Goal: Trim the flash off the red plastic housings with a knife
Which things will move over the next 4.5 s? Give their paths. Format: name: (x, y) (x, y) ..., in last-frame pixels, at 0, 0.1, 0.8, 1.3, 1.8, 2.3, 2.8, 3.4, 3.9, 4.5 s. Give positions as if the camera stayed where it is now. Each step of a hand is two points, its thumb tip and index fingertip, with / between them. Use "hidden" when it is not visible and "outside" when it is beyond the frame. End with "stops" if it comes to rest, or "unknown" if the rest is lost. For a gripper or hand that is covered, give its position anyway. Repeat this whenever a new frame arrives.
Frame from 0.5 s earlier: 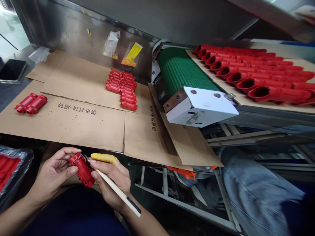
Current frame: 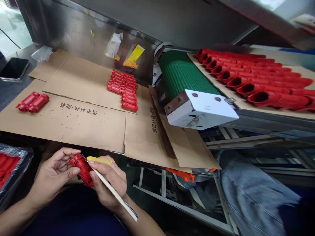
cream utility knife: (112, 190) (112, 190) (121, 182) (120, 178) (120, 186) (115, 196) (122, 186) (129, 172) (140, 169) (134, 153)
red plastic housing: (82, 170) (82, 170) (82, 170) (82, 173) (80, 171) (80, 168) (78, 168) (51, 109) (46, 106) (46, 106)
red plastic housing: (115, 90) (115, 90) (115, 90) (115, 90) (115, 90) (115, 90) (115, 90) (115, 90) (115, 90) (94, 148)
left hand: (82, 165)/(79, 154) (83, 165)/(78, 153) (81, 166)/(79, 153) (82, 168)/(81, 155) (79, 165)/(78, 152) (80, 168)/(77, 153) (76, 162)/(73, 149) (59, 110)/(52, 108) (102, 92)/(98, 87) (97, 142)/(97, 140)
right hand: (93, 174)/(88, 164) (93, 173)/(88, 164) (98, 170)/(93, 164) (97, 167)/(91, 164) (96, 173)/(91, 167) (89, 176)/(87, 167) (97, 172)/(94, 164) (117, 173)/(110, 167) (123, 167)/(119, 166) (115, 145)/(113, 146)

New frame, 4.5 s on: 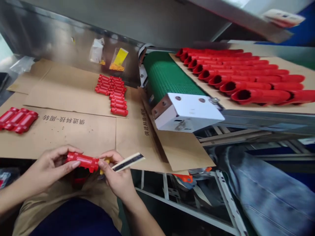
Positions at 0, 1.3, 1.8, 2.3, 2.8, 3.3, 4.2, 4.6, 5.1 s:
cream utility knife: (122, 165) (101, 209) (101, 219) (101, 228) (97, 228) outside outside (104, 213) (93, 224)
red plastic housing: (83, 161) (70, 172) (71, 175) (66, 170) (64, 171) (66, 179) (68, 177) (69, 176) (68, 178)
left hand: (80, 159)/(82, 154) (62, 172)/(55, 166) (66, 171)/(57, 172) (57, 171)/(62, 165) (55, 169)/(60, 157) (64, 170)/(76, 162) (68, 169)/(76, 163) (61, 176)/(60, 163) (66, 184)/(61, 180)
right hand: (100, 159)/(100, 159) (76, 188)/(74, 191) (77, 191)/(72, 191) (69, 199)/(69, 196) (69, 211)/(61, 203) (57, 226)/(49, 222) (52, 228)/(52, 226) (81, 191)/(79, 184) (72, 199)/(67, 190)

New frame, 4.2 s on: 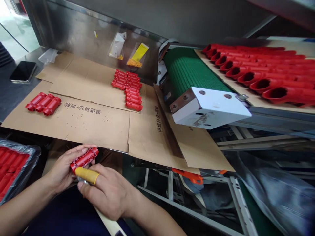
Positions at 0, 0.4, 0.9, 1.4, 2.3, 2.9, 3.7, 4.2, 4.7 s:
cream utility knife: (104, 216) (124, 187) (115, 193) (116, 197) (141, 178) (123, 198) (121, 196) (127, 204) (118, 199)
red plastic housing: (84, 159) (87, 157) (88, 158) (88, 160) (87, 170) (78, 156) (78, 160) (80, 156) (78, 163)
left hand: (90, 149)/(95, 146) (86, 153)/(82, 143) (89, 160)/(85, 156) (88, 161)/(85, 157) (86, 159)/(87, 145) (84, 158)/(82, 149) (85, 162)/(81, 152) (87, 159)/(82, 154) (88, 164)/(80, 157)
right hand: (81, 190)/(79, 190) (103, 167)/(101, 161) (96, 171)/(93, 163) (98, 173)/(94, 164) (115, 159)/(110, 158) (101, 173)/(99, 162) (99, 172)/(96, 166) (103, 203)/(97, 197) (97, 173)/(96, 163)

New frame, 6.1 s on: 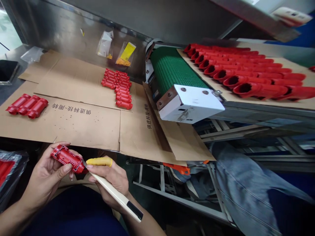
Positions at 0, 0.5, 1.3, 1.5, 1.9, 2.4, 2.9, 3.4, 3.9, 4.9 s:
cream utility knife: (113, 192) (125, 189) (118, 170) (124, 171) (134, 171) (146, 172) (116, 172) (114, 170) (103, 208) (109, 197)
red plastic housing: (68, 159) (71, 159) (54, 111) (47, 104) (46, 110) stops
red plastic housing: (108, 85) (108, 85) (108, 85) (108, 85) (110, 83) (100, 111) (84, 159) (84, 156) (81, 160) (74, 156)
left hand: (72, 162)/(68, 144) (71, 158)/(73, 147) (60, 117)/(55, 109) (61, 111)/(55, 108) (111, 92)/(111, 86) (102, 113)/(100, 111) (76, 160)/(72, 154) (79, 146)/(75, 152) (85, 149)/(77, 154) (72, 147)/(73, 141)
right hand: (89, 177)/(86, 169) (105, 163)/(100, 156) (103, 163)/(101, 157) unknown

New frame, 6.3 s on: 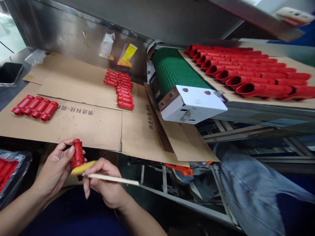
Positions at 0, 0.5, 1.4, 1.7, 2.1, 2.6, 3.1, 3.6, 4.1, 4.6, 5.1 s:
cream utility knife: (111, 179) (107, 192) (110, 196) (111, 194) (115, 160) (118, 192) (114, 191) (115, 193) (112, 205) (115, 178) (120, 184)
red plastic housing: (78, 155) (77, 160) (78, 161) (79, 162) (76, 170) (72, 157) (73, 159) (70, 159) (74, 157) (76, 161) (78, 162)
left hand: (78, 146)/(76, 142) (80, 162)/(74, 157) (80, 163)/(74, 159) (82, 163)/(74, 157) (78, 154)/(86, 153) (80, 158)/(76, 150) (81, 161)/(77, 153) (77, 160)/(72, 153) (78, 155)/(71, 143) (82, 168)/(70, 150) (74, 157)/(72, 147)
right hand: (89, 185)/(85, 179) (86, 172)/(82, 164) (89, 174)/(85, 167) (91, 172)/(88, 165) (92, 157)/(95, 160) (95, 171)/(92, 161) (89, 175)/(86, 168) (90, 176)/(87, 169) (91, 176)/(84, 170) (113, 197)/(101, 197) (96, 172)/(92, 166)

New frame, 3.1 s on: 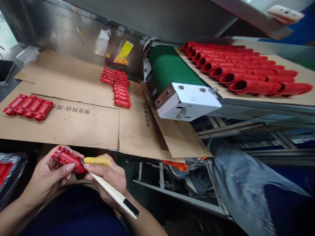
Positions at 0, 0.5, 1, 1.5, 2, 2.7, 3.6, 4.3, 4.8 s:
cream utility knife: (111, 190) (112, 192) (109, 203) (112, 177) (117, 183) (118, 198) (124, 164) (110, 195) (111, 193)
red plastic housing: (69, 159) (66, 159) (70, 157) (72, 161) (74, 162) (74, 163) (77, 168) (80, 168) (81, 169)
left hand: (77, 161)/(73, 152) (74, 160)/(69, 153) (74, 155)/(67, 142) (79, 167)/(66, 151) (70, 157)/(68, 146) (71, 156)/(73, 144) (75, 159)/(79, 148) (80, 168)/(77, 154) (81, 169)/(78, 154)
right hand: (86, 175)/(82, 168) (87, 176)/(84, 169) (88, 176)/(81, 170) (109, 197)/(99, 196) (93, 172)/(89, 166) (90, 180)/(85, 173) (102, 153)/(100, 149) (90, 175)/(85, 167) (91, 175)/(86, 168)

